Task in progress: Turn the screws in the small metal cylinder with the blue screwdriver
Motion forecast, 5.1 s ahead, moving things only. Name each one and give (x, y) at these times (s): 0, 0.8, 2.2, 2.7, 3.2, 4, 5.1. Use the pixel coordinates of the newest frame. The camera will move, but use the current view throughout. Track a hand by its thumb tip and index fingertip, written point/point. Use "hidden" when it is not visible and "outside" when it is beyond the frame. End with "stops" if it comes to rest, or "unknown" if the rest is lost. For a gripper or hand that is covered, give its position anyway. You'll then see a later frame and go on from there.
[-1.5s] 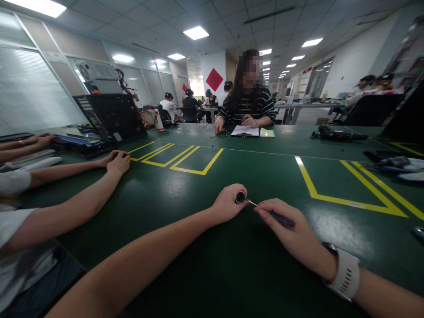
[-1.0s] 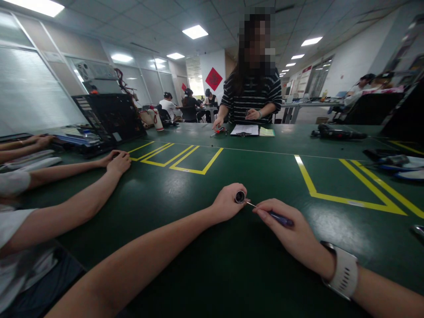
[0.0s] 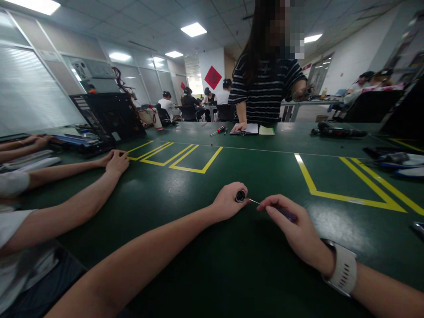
blue screwdriver: (275, 209) (275, 210) (271, 214) (268, 204) stops
right hand: (266, 206)/(260, 207) (266, 207)/(259, 209) (263, 216)/(256, 216) (266, 201)/(260, 202) stops

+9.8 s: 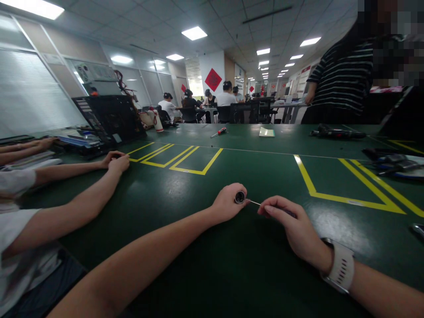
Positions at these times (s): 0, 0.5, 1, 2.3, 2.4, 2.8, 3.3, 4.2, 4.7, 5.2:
left hand: (248, 201)/(244, 199) (249, 202)/(245, 200) (250, 201)/(244, 199) (251, 201)/(244, 200) (250, 201)/(244, 199) (250, 201)/(245, 200) (251, 201)/(244, 200) (248, 200)/(244, 199) (241, 196)/(240, 194) (239, 198)/(242, 196)
right hand: (265, 206)/(260, 211) (263, 207)/(257, 210) (267, 207)/(262, 212) (267, 207)/(262, 212) (267, 206)/(261, 211) (265, 206)/(258, 208) (264, 208)/(259, 213) (266, 206)/(260, 210) (267, 206)/(265, 212) (263, 202)/(259, 201)

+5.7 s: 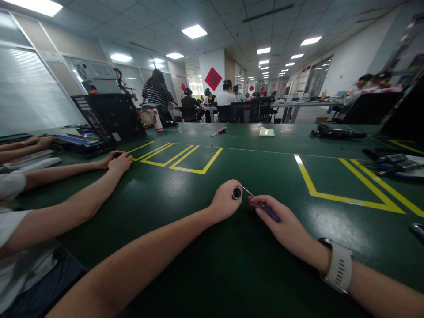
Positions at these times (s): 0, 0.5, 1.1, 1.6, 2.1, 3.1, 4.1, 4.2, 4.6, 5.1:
small metal cylinder: (237, 193) (238, 194) (240, 199) (238, 195) (238, 195) (241, 199) (242, 202) (241, 201) (237, 194) (239, 196)
blue screwdriver: (264, 207) (281, 208) (272, 211) (269, 204) (280, 203) (281, 203) (272, 212) (269, 211) (266, 211) (278, 206)
left hand: (240, 195)/(242, 195) (240, 197)/(243, 196) (242, 200)/(245, 202) (243, 197)/(244, 198) (243, 199)/(244, 197) (247, 203)/(247, 201) (243, 203)/(246, 203) (243, 202)/(246, 202) (249, 196)/(243, 197) (248, 202)/(248, 199)
right hand: (257, 210)/(250, 203) (275, 203)/(268, 211) (260, 209)/(256, 217) (261, 202)/(251, 203) (271, 195)/(269, 206) (276, 196)/(274, 207) (261, 208)/(254, 217) (259, 209)/(254, 219) (258, 212)/(248, 211) (269, 200)/(267, 212)

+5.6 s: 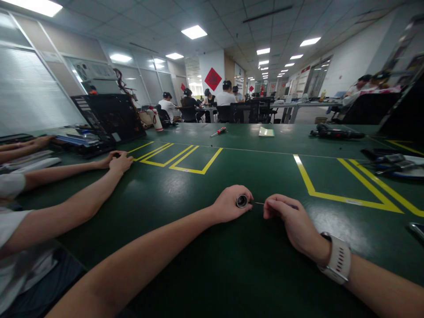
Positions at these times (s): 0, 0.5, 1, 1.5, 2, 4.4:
small metal cylinder: (242, 201) (244, 202) (246, 201) (238, 205) (242, 190) (325, 172)
blue screwdriver: (276, 205) (281, 200) (276, 198) (250, 204) (246, 182) (379, 169)
left hand: (251, 208)/(251, 204) (255, 215)/(251, 203) (255, 196)/(254, 192) (232, 176)/(234, 177) (230, 175)/(231, 175) (238, 181)/(238, 179)
right hand: (267, 201)/(265, 211) (274, 195)/(272, 202) (263, 197)/(261, 196) (238, 219)/(241, 205) (245, 198)/(243, 195) (384, 151)/(379, 171)

